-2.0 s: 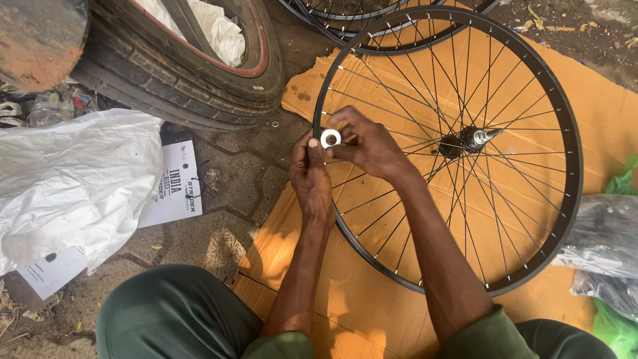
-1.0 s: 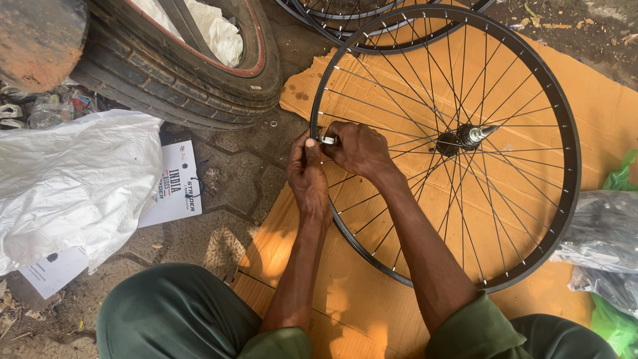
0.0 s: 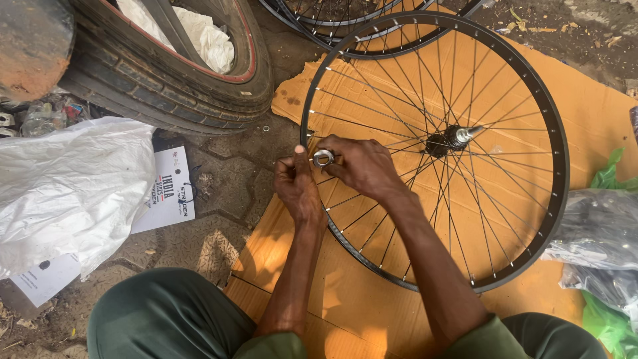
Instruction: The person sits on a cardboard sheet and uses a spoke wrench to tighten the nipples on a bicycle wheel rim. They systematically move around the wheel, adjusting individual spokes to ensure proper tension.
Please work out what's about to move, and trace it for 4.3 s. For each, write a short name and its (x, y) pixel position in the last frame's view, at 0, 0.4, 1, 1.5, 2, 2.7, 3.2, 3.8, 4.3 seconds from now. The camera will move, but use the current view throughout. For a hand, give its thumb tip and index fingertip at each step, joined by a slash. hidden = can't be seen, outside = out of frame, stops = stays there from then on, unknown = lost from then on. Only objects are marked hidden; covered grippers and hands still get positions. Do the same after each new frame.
round silver spoke wrench: (323, 158) (321, 157) (324, 156) (324, 157) (326, 131) (322, 142) (323, 145) (320, 145) (316, 142)
left hand: (299, 148)/(305, 166) (301, 146)/(306, 165) (305, 146)/(311, 160) (303, 146)/(308, 160) (310, 149)/(308, 137) stops
right hand: (322, 172)/(318, 152) (321, 164)/(331, 154) (329, 160)/(334, 151) (325, 168)/(331, 151) (326, 143)/(329, 134) (325, 159)/(329, 145) (324, 152)/(330, 145) (312, 162)/(315, 145) (313, 155)/(319, 146)

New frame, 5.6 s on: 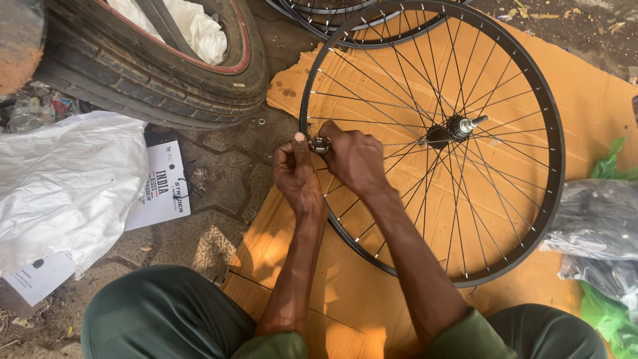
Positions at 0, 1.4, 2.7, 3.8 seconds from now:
right hand: (327, 148)/(330, 138) (324, 132)/(335, 142) (322, 152)/(327, 146) (319, 157)/(322, 138)

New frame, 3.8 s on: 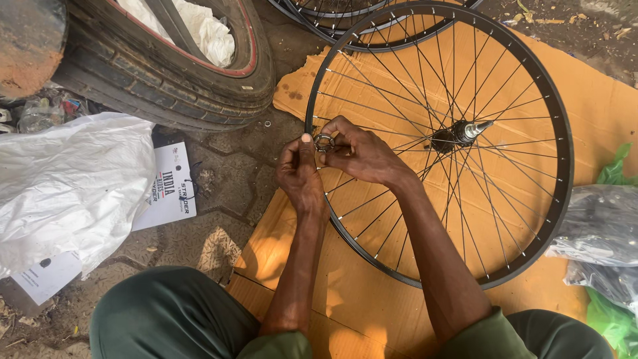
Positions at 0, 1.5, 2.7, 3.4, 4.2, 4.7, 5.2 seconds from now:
left hand: (305, 137)/(313, 143) (309, 136)/(315, 141) (304, 139)/(309, 155) (301, 136)/(305, 156) (304, 136)/(311, 157) (305, 136)/(311, 160) (304, 137)/(312, 137)
right hand: (324, 162)/(326, 143) (325, 155)/(333, 147) (325, 157)/(334, 150) (326, 165)/(334, 151) (324, 160)/(332, 146) (335, 152)/(339, 145) (323, 143)/(334, 141)

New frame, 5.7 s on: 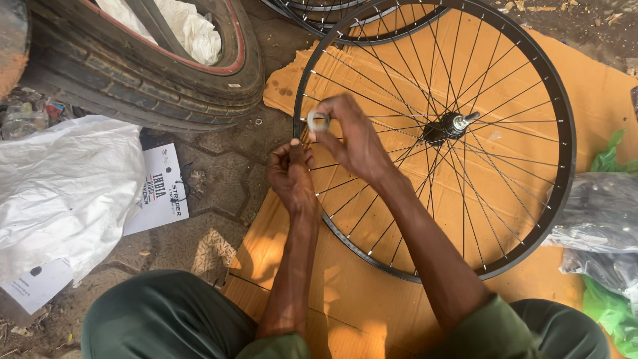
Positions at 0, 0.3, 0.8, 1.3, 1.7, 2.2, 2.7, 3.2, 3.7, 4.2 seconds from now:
round silver spoke wrench: (318, 121) (311, 142) (314, 141) (318, 143) (315, 142) (318, 142) (323, 137) (321, 160) (315, 134) (316, 134)
right hand: (316, 134)/(323, 118) (319, 151)/(308, 132) (314, 157)/(324, 137) (317, 152)/(325, 138) (314, 152)/(323, 135) (315, 149)/(322, 138) (321, 151)/(326, 138) (329, 164)/(331, 154) (319, 147)/(329, 125) (321, 138)/(331, 126)

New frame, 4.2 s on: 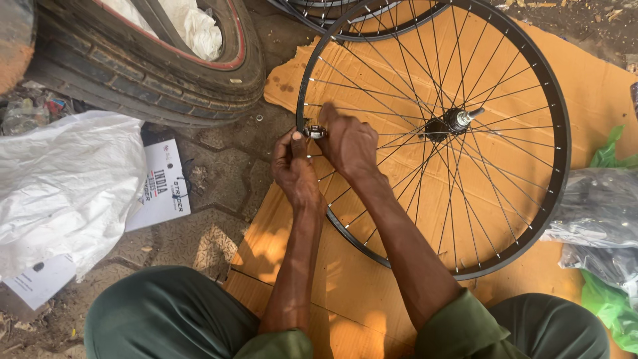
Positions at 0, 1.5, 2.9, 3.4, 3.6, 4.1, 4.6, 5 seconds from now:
round silver spoke wrench: (315, 132) (319, 129) (319, 153) (317, 153) (318, 151) (316, 151) (316, 149) (325, 118)
right hand: (320, 136)/(331, 123) (318, 144)/(321, 132) (324, 162)/(324, 155) (325, 174)/(329, 157) (318, 159)/(320, 147) (315, 168)/(318, 148) (320, 163)/(329, 155) (325, 133)/(322, 110)

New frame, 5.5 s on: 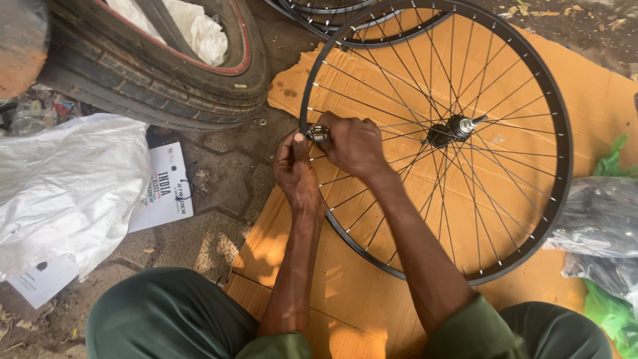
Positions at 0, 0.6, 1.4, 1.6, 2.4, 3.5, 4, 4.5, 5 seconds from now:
round silver spoke wrench: (318, 133) (318, 129) (318, 154) (321, 154) (322, 153) (321, 154) (322, 151) (327, 119) (320, 136)
left hand: (297, 132)/(305, 125) (298, 135)/(305, 130) (294, 130)/(296, 163) (293, 131)/(295, 163) (296, 130)/(296, 165) (295, 131)/(298, 160) (294, 129)/(296, 160) (298, 131)/(304, 135) (299, 130)/(306, 134)
right hand: (323, 140)/(328, 131) (316, 148)/(321, 132) (319, 167)/(309, 145) (321, 159)/(324, 150) (320, 165)/(326, 148) (321, 176)/(321, 152) (318, 172)/(322, 153) (323, 131)/(327, 106) (322, 138)/(334, 133)

